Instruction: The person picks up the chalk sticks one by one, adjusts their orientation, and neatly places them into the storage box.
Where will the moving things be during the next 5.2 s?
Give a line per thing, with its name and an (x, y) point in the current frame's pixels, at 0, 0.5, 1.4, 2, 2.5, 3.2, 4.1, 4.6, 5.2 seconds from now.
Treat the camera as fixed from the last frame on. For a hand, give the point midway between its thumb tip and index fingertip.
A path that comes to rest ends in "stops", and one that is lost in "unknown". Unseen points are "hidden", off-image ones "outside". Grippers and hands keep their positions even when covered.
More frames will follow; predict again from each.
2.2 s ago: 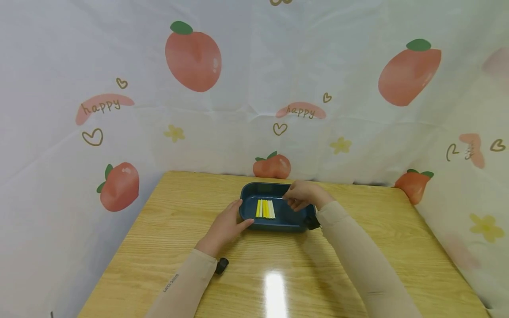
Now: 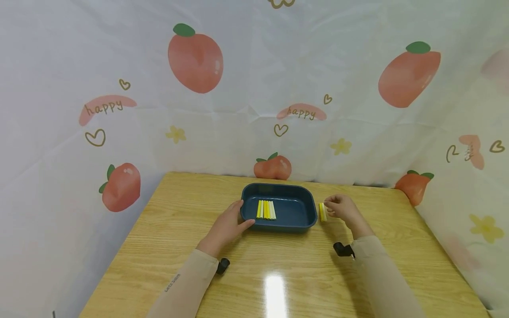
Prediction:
white chalk stick: (324, 212) (324, 212) (326, 212) (329, 215) (331, 210) (324, 199) (297, 195) (286, 197) (282, 204)
right hand: (323, 203) (324, 206) (324, 211) (326, 214) (328, 208) (321, 198) (296, 193) (285, 196) (280, 202)

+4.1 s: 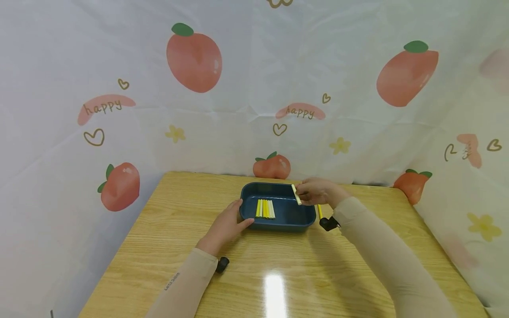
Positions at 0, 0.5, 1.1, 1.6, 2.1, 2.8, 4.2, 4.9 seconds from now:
white chalk stick: (296, 194) (285, 196) (280, 203) (280, 205) (277, 210) (285, 209) stops
right hand: (295, 192) (284, 195) (279, 201) (276, 205) (275, 205) (285, 203) (313, 204) (318, 205)

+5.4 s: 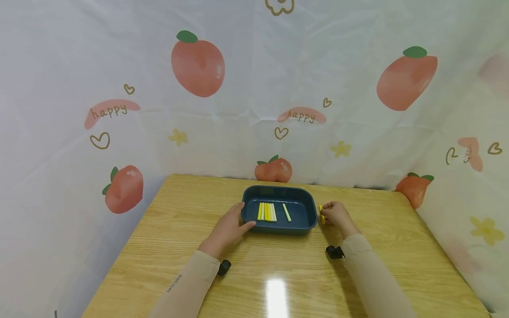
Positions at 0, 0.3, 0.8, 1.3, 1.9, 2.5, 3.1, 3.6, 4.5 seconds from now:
yellow chalk stick: (322, 215) (322, 215) (321, 215) (323, 211) (323, 203) (311, 197) (298, 199) (294, 206) (290, 212)
right hand: (321, 212) (320, 214) (320, 215) (321, 212) (320, 201) (308, 196) (299, 198) (290, 207) (288, 212)

